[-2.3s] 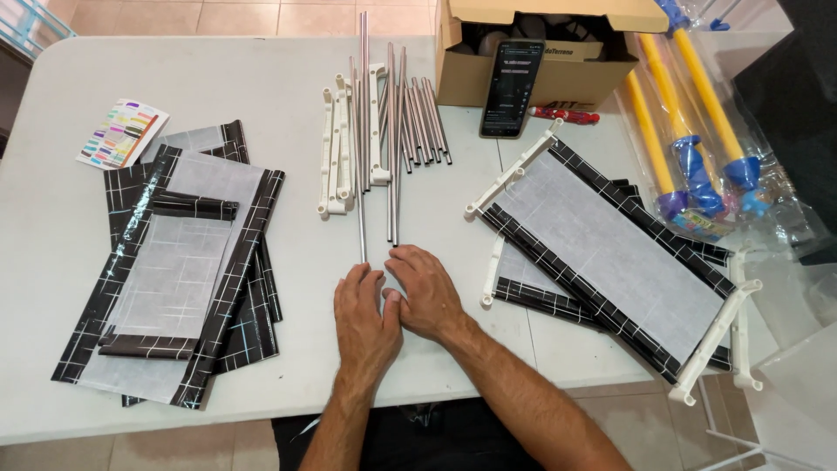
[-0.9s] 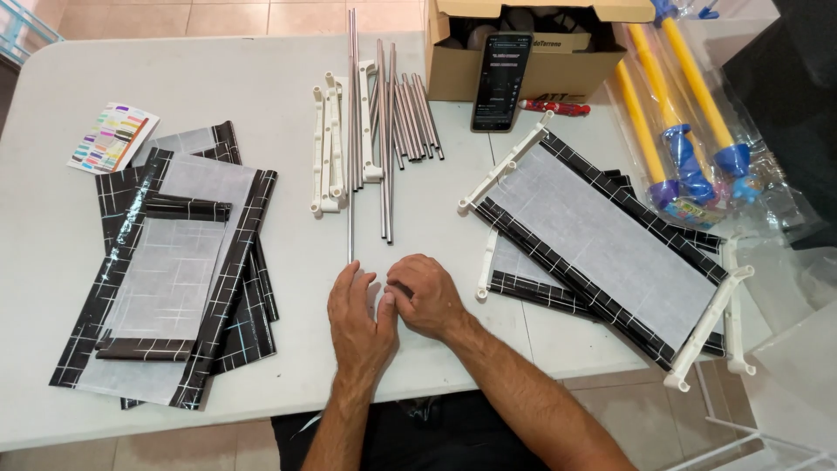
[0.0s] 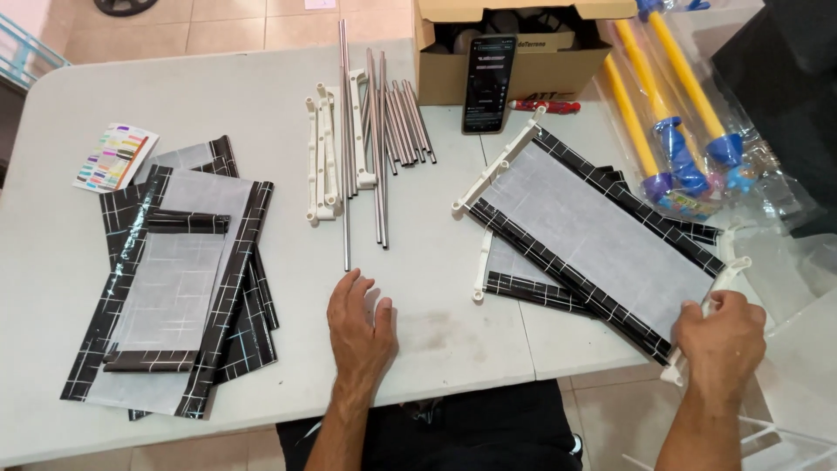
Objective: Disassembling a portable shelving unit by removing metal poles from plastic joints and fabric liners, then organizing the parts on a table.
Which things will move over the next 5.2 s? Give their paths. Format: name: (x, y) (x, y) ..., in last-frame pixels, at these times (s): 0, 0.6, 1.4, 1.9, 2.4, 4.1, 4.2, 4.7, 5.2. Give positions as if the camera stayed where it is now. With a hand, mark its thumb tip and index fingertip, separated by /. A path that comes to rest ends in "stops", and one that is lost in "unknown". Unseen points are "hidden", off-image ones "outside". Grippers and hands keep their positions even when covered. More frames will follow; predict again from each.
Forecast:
large black patterned fabric liner: (595, 245) (607, 246) (625, 262) (419, 324) (234, 369) hidden (190, 467) (172, 465) (235, 406)
white plastic side bracket: (704, 318) (731, 311) (800, 333) (643, 329) (477, 388) hidden (476, 450) (447, 447) (475, 385)
white plastic side bracket: (498, 162) (489, 171) (426, 201) (176, 302) outside hidden outside outside outside
left hand: (383, 300)/(373, 283) (386, 302)/(376, 284) (401, 306)/(386, 274) (236, 334)/(248, 337) (256, 451)/(256, 438) unknown
right hand: (692, 306)/(715, 300) (731, 299)/(749, 297) (809, 324)/(828, 296) (666, 337)/(653, 308) (483, 347)/(486, 317) (431, 292)/(424, 265) (432, 299)/(420, 273) (417, 371)/(409, 379) (452, 288)/(451, 283)

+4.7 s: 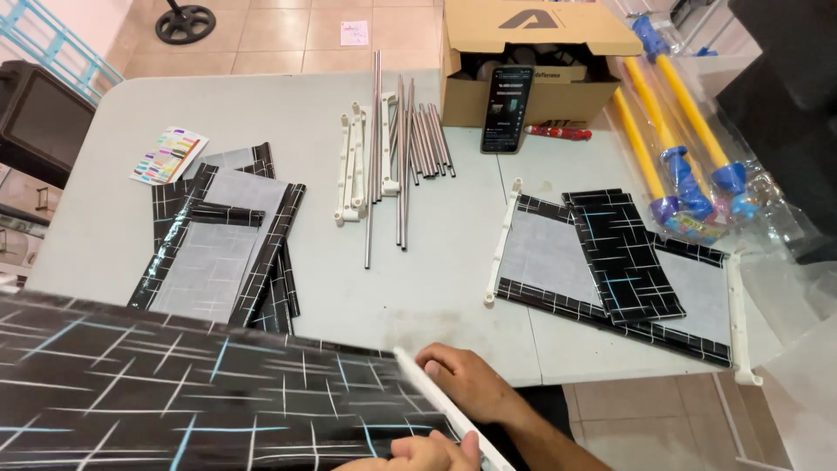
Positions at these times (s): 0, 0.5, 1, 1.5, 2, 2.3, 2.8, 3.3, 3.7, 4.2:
large black patterned fabric liner: (203, 399) (258, 364) (217, 424) (193, 428) (216, 409) (197, 446) (198, 441) (177, 447) (170, 468) outside
white plastic side bracket: (447, 408) (477, 361) (476, 389) (487, 382) (475, 375) (480, 388) (479, 393) (512, 333) (431, 156) (378, 139)
white plastic side bracket: (29, 324) (28, 330) (29, 349) (29, 374) (30, 408) (34, 452) (116, 440) (171, 437) (144, 456) outside
right hand: (423, 358)/(415, 369) (459, 278)/(458, 273) (464, 366)/(468, 354) (449, 416)/(475, 387) (476, 404)/(459, 364) (462, 444)/(474, 387) (453, 445)/(470, 397) (489, 345)/(522, 329) (470, 208)/(483, 209) (379, 200)/(389, 188)

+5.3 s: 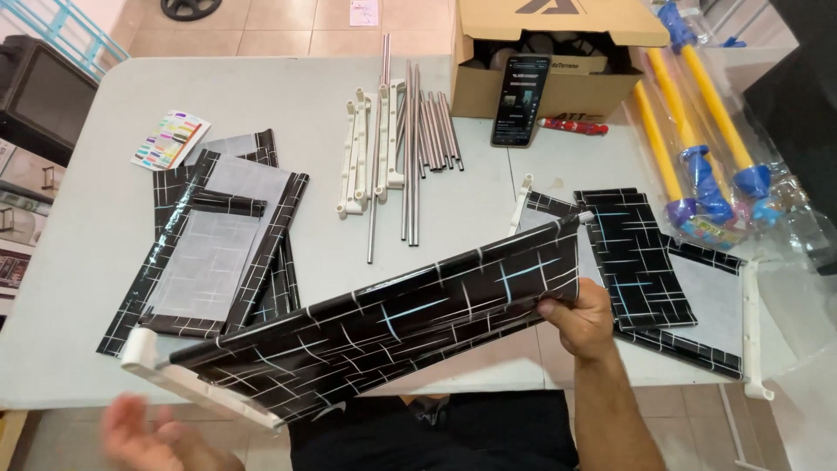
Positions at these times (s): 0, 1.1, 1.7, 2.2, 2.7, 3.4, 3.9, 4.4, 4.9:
large black patterned fabric liner: (392, 321) (423, 279) (452, 211) (503, 147) (473, 249) (407, 275) (302, 276) (243, 254) (187, 232)
white plastic side bracket: (196, 386) (267, 305) (293, 192) outside (599, 177) (565, 248) (605, 237) (670, 237) (597, 246)
long metal pole: hidden hidden hidden hidden hidden hidden (525, 186) (578, 142) (457, 125)
long metal pole: hidden hidden hidden hidden hidden hidden (529, 328) (491, 290) (402, 304)
right hand: (540, 304)/(532, 290) (563, 239)/(609, 210) (535, 200)/(538, 186) (572, 189)/(574, 168) (513, 291)/(511, 269) (567, 261)/(553, 245) (601, 255)/(588, 245) (667, 249)/(655, 236) (595, 251)/(580, 239)

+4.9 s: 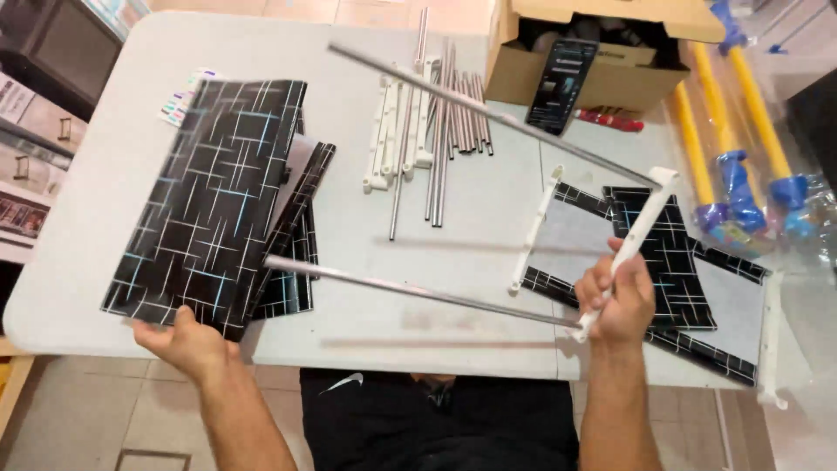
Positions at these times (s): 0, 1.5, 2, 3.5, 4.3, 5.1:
large black patterned fabric liner: (212, 203) (228, 217) stops
white plastic side bracket: (628, 253) (533, 385) (539, 404) (575, 354) (540, 282) (489, 249)
long metal pole: (494, 115) (290, 350) (284, 319) (434, 165) stops
long metal pole: (421, 293) (385, 298) (349, 341) (359, 322) (314, 323) (309, 321)
left hand: (184, 313)/(135, 323) (513, 390)/(488, 373) (485, 374)/(462, 389) (499, 401)/(490, 376) (467, 371)/(470, 367) (457, 340)/(451, 344)
right hand: (626, 257)/(611, 244) (512, 404)/(485, 362) (495, 414)/(515, 384) (607, 326)/(613, 325) (536, 296)/(535, 284) (468, 321)/(466, 326)

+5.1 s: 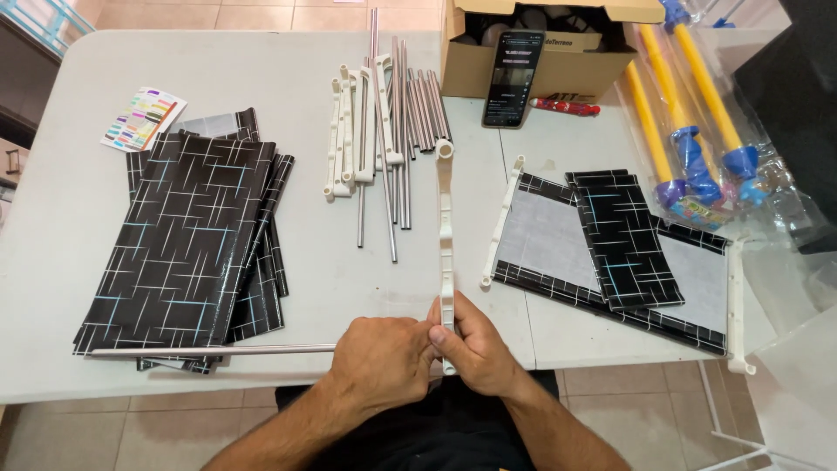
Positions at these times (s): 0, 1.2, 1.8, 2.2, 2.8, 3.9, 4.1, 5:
white plastic side bracket: (446, 255) (484, 252) (423, 204) (393, 131) stops
long metal pole: (262, 349) (367, 140) (373, 171) (373, 171) (374, 142) stops
small black patterned fabric liners: (624, 239) (624, 239) (624, 239) (624, 239) (624, 239) (624, 239) (624, 239) (599, 244)
left hand: (427, 348)/(422, 352) (406, 276)/(401, 268) (371, 281)/(383, 273) (389, 292)/(388, 274) (387, 231)/(381, 199) (415, 238)/(398, 202) (427, 268)/(421, 239) (483, 318)/(486, 294)
right hand: (432, 330)/(432, 334) (461, 296)/(459, 315) (422, 246)/(414, 239) (391, 210)/(411, 192) (412, 290)/(419, 274) (426, 288)/(431, 283) (500, 278)/(504, 276) (613, 275)/(628, 268)

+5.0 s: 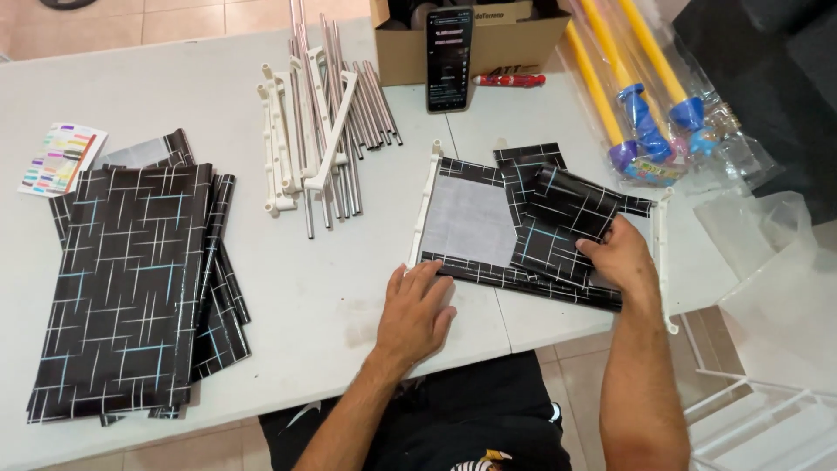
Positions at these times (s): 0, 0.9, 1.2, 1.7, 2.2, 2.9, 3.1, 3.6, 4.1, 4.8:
small black patterned fabric liners: (560, 216) (548, 204) (537, 218) (536, 220) (533, 209) (493, 231) (429, 279) (266, 324) (130, 327) (110, 320)
left hand: (452, 310)/(452, 286) (450, 308)/(451, 285) (448, 307)/(450, 287) (446, 306)/(448, 285) (444, 311)/(443, 287) (442, 309)/(420, 273) (412, 311)/(383, 265) (257, 352)/(191, 337) (103, 298)/(40, 255) (377, 286)/(359, 252)
right hand: (576, 246)/(590, 236) (542, 229)/(596, 201) (531, 247)/(568, 193) (534, 243)/(578, 190) (535, 234)/(560, 204) (508, 248)/(533, 189) (453, 297)/(473, 231) (353, 345)/(350, 277) (344, 351)/(335, 314) (544, 264)/(553, 253)

